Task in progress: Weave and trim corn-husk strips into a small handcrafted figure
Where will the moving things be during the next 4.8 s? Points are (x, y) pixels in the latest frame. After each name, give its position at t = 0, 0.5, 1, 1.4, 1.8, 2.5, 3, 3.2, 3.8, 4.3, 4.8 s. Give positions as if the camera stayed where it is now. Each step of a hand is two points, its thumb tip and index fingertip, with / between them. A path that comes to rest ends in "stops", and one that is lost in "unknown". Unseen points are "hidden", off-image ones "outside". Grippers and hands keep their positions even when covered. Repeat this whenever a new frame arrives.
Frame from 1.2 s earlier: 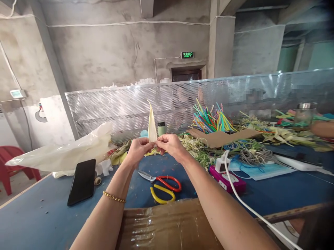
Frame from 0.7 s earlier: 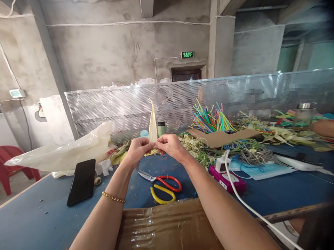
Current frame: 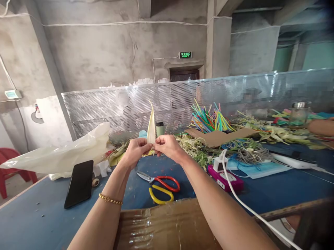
pale tapered corn husk: (151, 128) (155, 132) (152, 129) (153, 127) (149, 131) (149, 132) (154, 133) (153, 133) (151, 132) (153, 138) (146, 138)
thin corn-husk strip: hidden hidden hidden hidden hidden hidden hidden hidden (159, 153) (153, 156) (166, 150)
left hand: (154, 145)/(149, 151) (156, 145)/(152, 151) (155, 146)/(151, 149) (156, 146)/(151, 151) (152, 141)/(148, 146) (153, 140)/(153, 146) (156, 142)/(151, 149) (156, 142)/(153, 148) (154, 141)/(148, 151) (155, 143)/(155, 151) (145, 141)/(133, 151)
right hand: (153, 147)/(155, 148) (153, 149)/(155, 149) (155, 145)/(153, 143) (154, 139)/(157, 145) (152, 141)/(157, 149) (153, 141)/(157, 148) (154, 137)/(156, 142) (153, 137)/(156, 142) (153, 141)/(155, 145) (153, 137)/(155, 144) (162, 134)/(165, 140)

